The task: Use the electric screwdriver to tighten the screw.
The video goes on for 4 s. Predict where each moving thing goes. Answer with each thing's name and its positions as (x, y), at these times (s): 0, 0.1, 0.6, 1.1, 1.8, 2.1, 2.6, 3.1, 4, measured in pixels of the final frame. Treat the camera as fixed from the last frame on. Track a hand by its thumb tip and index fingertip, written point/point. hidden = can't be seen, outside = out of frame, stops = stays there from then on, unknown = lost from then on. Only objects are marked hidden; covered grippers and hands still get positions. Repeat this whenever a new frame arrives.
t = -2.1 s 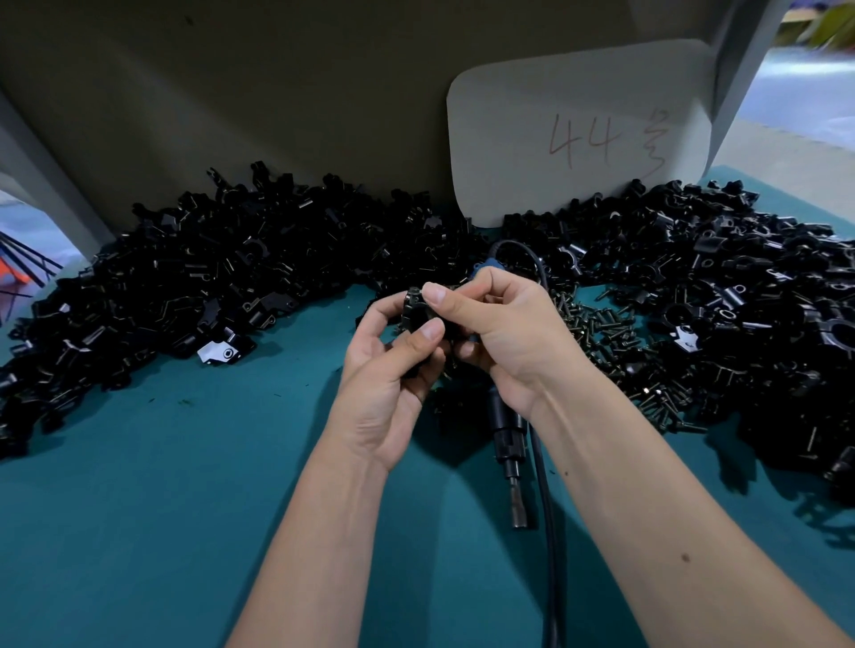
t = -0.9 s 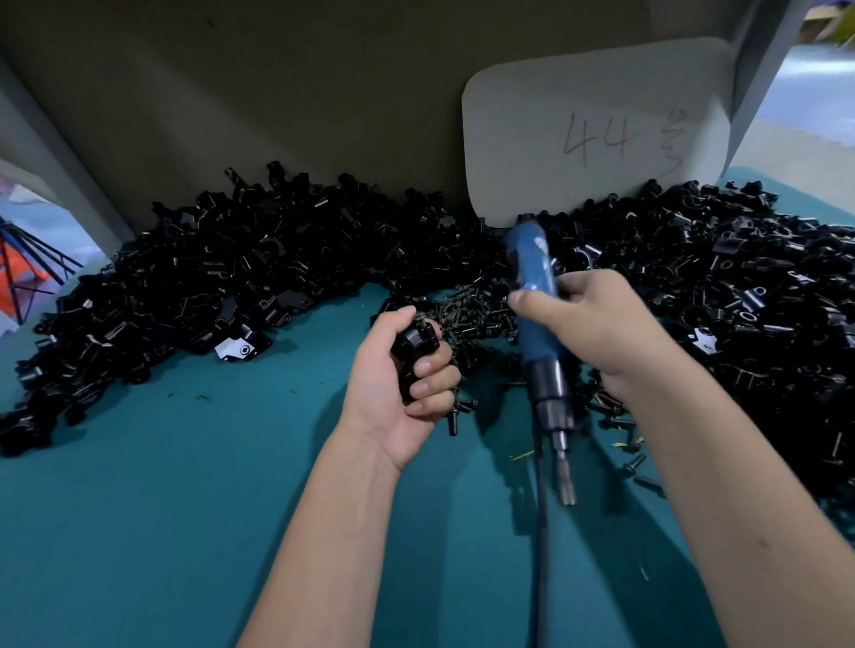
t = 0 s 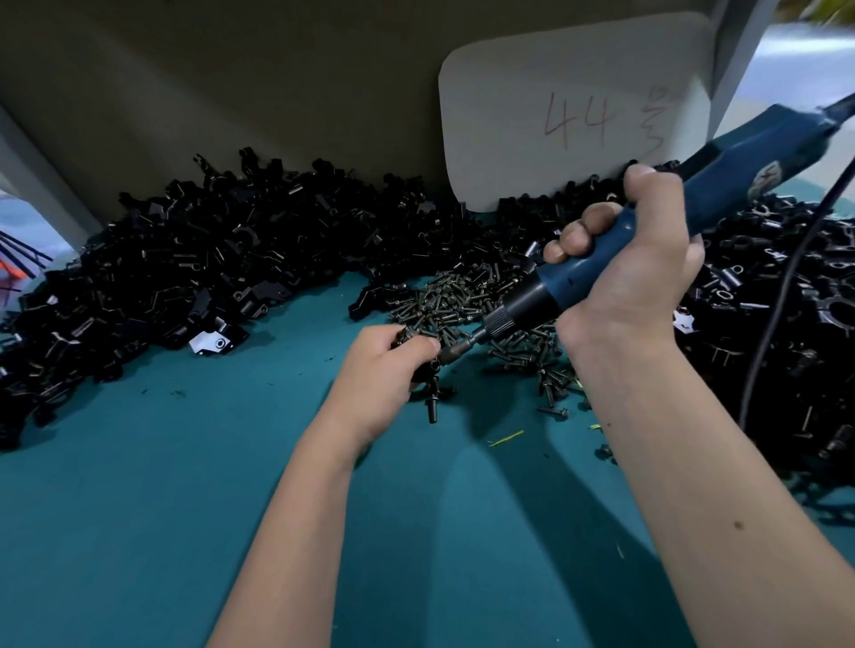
blue electric screwdriver: (655, 222) (655, 220) (652, 216) (647, 217) (641, 219) (640, 221) (631, 234) (633, 238) (623, 206)
left hand: (438, 340)/(409, 359) (439, 340)/(409, 360) (441, 339)/(414, 360) (437, 345)/(418, 365) (438, 343)/(422, 360) (438, 344)/(417, 361) (442, 339)/(431, 368) (444, 335)/(428, 368) (433, 328)/(404, 360)
right hand: (612, 182)/(626, 203) (610, 179)/(626, 203) (603, 183)/(623, 200) (594, 186)/(612, 205) (586, 191)/(602, 210) (586, 195)/(604, 211) (588, 200)/(602, 218) (597, 201)/(615, 215) (592, 173)/(612, 193)

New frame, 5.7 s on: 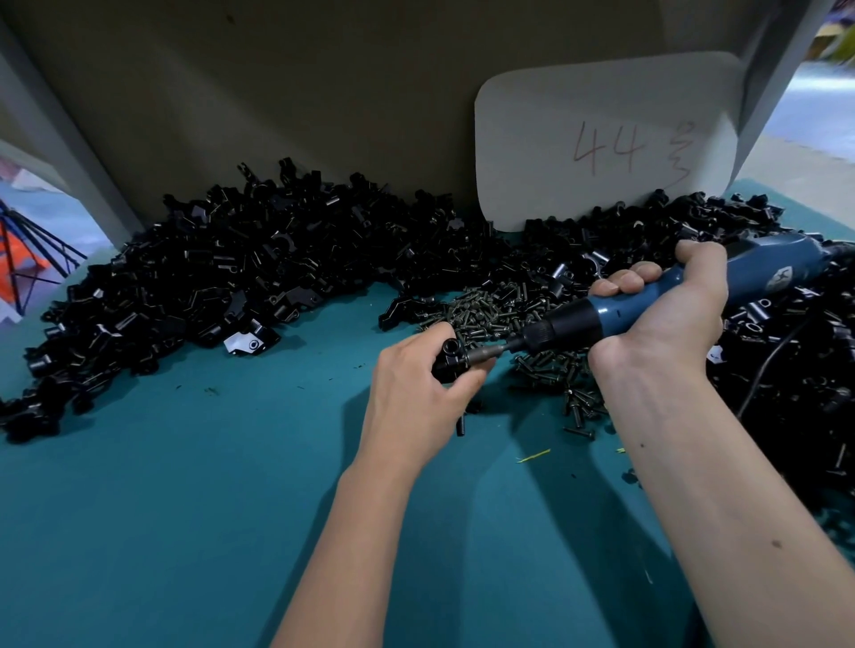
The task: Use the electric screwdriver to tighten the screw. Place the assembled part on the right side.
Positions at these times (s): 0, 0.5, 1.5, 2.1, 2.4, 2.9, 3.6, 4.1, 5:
blue electric screwdriver: (655, 302) (632, 314) (623, 321) (634, 318) (675, 279) (656, 287) (552, 325) (484, 383) (458, 410)
black plastic clamp assembly: (449, 361) (438, 366) (432, 363) (443, 362) (455, 371) (445, 360) (346, 348) (434, 336) hidden
left hand: (489, 359)/(442, 375) (479, 368)/(435, 377) (467, 363)/(431, 371) (480, 358)/(437, 367) (500, 370)/(464, 390) (468, 357)/(433, 371) (326, 325)/(343, 351) (414, 294)/(413, 319) (853, 320)/outside
right hand: (664, 250)/(651, 262) (635, 262)/(636, 283) (620, 271)/(625, 287) (634, 266)/(639, 285) (676, 202)/(674, 240) (667, 235)/(665, 244) (531, 294)/(561, 284) (460, 319)/(496, 298) outside

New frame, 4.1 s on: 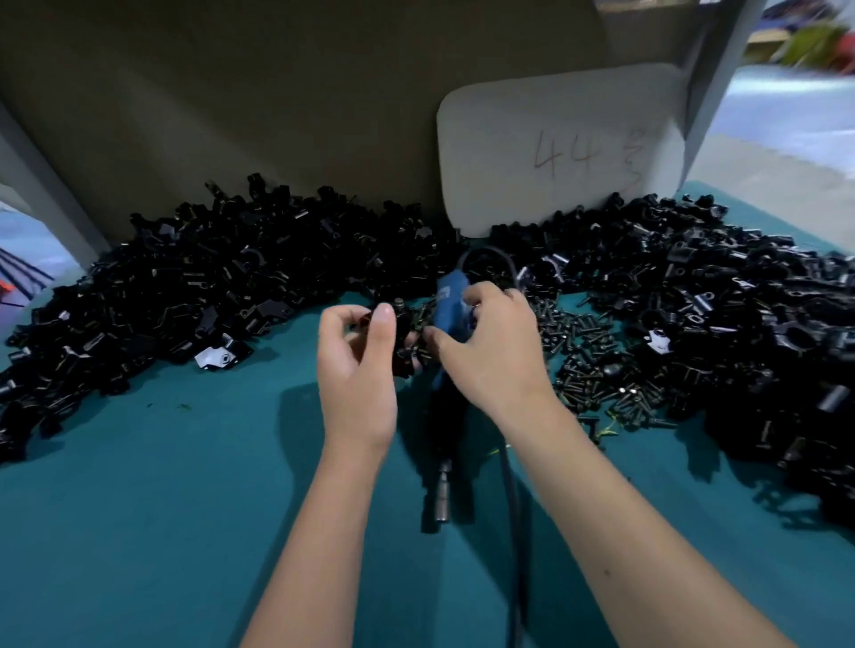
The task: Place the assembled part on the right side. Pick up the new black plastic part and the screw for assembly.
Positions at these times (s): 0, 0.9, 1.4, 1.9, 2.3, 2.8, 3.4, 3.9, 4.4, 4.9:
blue electric screwdriver: (450, 383) (427, 412) stops
black plastic clamp half: hidden hidden hidden hidden hidden (385, 354) (428, 332) (451, 315) (440, 315) (404, 324)
black plastic clamp half: hidden hidden hidden hidden (477, 285) (492, 284) (450, 315) (463, 306) (453, 310) (415, 310)
left hand: (377, 302)/(378, 326) (774, 308)/(789, 303) (534, 309)/(551, 303) (504, 289)/(526, 285) (371, 323)/(369, 294) (400, 354)/(391, 321) (433, 360)/(426, 318) (460, 330)/(449, 305) (440, 314)/(435, 303) (404, 307)/(399, 304)
right hand: (425, 323)/(460, 302) outside/(837, 243) (548, 292)/(535, 251) (557, 253)/(576, 256) (477, 263)/(463, 261) (492, 298)/(489, 271) (460, 332)/(455, 296) (468, 324)/(461, 292) (470, 319)/(475, 316) (511, 374)/(510, 372)

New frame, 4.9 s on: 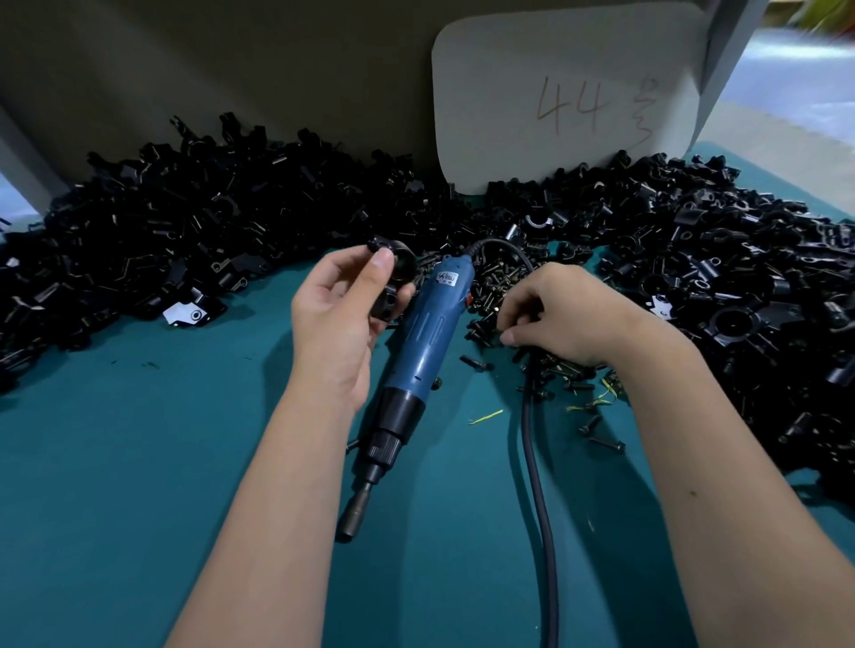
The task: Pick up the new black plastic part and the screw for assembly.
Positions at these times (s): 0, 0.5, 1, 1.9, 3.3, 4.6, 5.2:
black plastic clamp half: (389, 281) (435, 287) (441, 285) (411, 267) (414, 262) (404, 260) (392, 255)
black plastic clamp half: (401, 266) (450, 280) (454, 282) (424, 264) (431, 258) (420, 257) (406, 252)
small metal screw: hidden (459, 260) (456, 260) (404, 240) (408, 238) (398, 234) (385, 230)
small metal screw: hidden hidden hidden hidden (450, 245) (428, 252) (414, 251)
left hand: (388, 261)/(383, 259) (447, 280)/(435, 264) (455, 281)/(440, 267) (420, 270)/(407, 259) (441, 284)/(421, 254) (423, 275)/(413, 254) (410, 277)/(393, 250)
right hand: (502, 339)/(502, 337) (471, 257)/(478, 259) (465, 259)/(481, 267) (502, 337)/(509, 334) (454, 224)/(466, 244) (428, 243)/(444, 252) (413, 239)/(437, 252)

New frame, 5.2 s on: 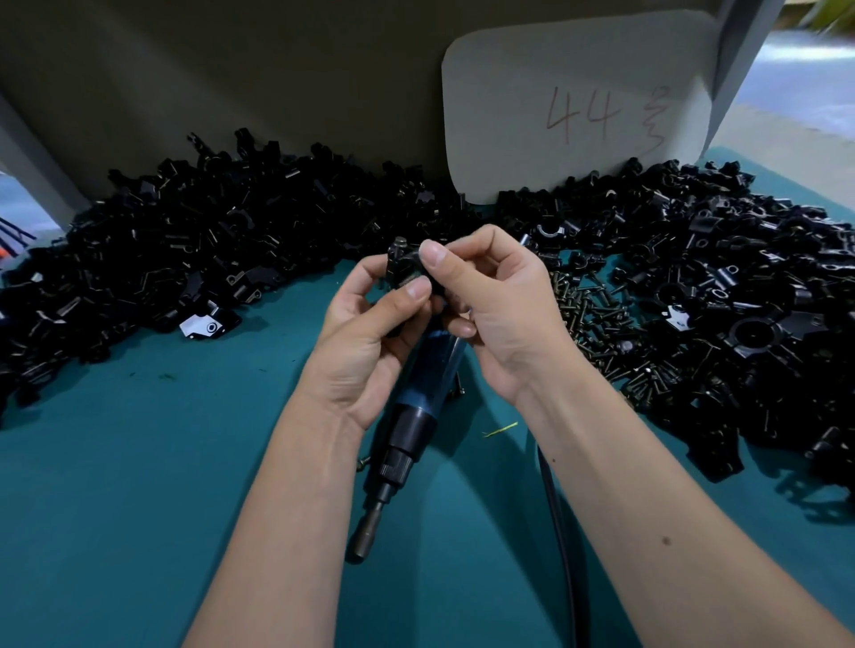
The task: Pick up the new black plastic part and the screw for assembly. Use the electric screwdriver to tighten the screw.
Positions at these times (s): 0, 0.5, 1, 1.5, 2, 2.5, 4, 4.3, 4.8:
blue electric screwdriver: (418, 397) (418, 397) (418, 397) (418, 397) (417, 401) (456, 313) (639, 273) (638, 276) (632, 279)
black plastic clamp half: (405, 269) (422, 292) (392, 314) (396, 326) (345, 322) (357, 317) (427, 356) stops
black plastic clamp half: (419, 266) (432, 286) (407, 301) (409, 311) (357, 313) (366, 303) (436, 359) stops
left hand: (424, 291)/(406, 263) (455, 306)/(421, 281) (405, 273)/(397, 286) (404, 287)/(396, 297) (341, 287)/(348, 305) (356, 281)/(350, 305) (447, 345)/(424, 363) stops
right hand: (426, 252)/(450, 265) (422, 256)/(435, 270) (466, 236)/(437, 255) (411, 282)/(422, 295) (403, 319)/(483, 289) (461, 246)/(463, 253) (638, 202)/(650, 227) (629, 213)/(650, 229) (625, 217)/(645, 235)

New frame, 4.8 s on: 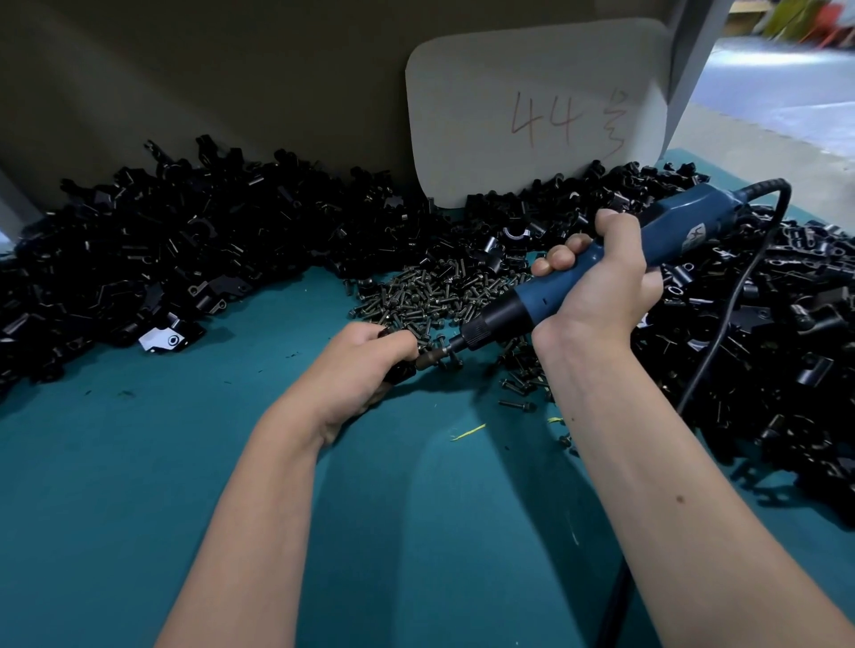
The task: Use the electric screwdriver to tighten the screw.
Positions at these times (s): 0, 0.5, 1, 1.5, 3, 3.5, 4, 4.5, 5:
blue electric screwdriver: (588, 279) (585, 279) (586, 280) (602, 232) (605, 275) (579, 284) stops
black plastic clamp half: (397, 363) (397, 363) (399, 362) (393, 362) (396, 345) (383, 348) (387, 348) (390, 348) (387, 341)
black plastic clamp half: (406, 366) (405, 366) (407, 364) (403, 360) (405, 337) (391, 340) (394, 340) (397, 340) (394, 332)
left hand: (417, 350)/(393, 365) (418, 350)/(396, 371) (418, 348)/(396, 358) (408, 343)/(385, 360) (441, 346)/(400, 356) (426, 354)/(382, 354) (426, 352)/(385, 352) (421, 354)/(385, 353) (426, 335)/(388, 342)
right hand: (580, 219)/(601, 236) (577, 220)/(599, 235) (577, 222)/(599, 235) (593, 162)/(599, 192) (604, 217)/(618, 236) (584, 225)/(601, 245) stops

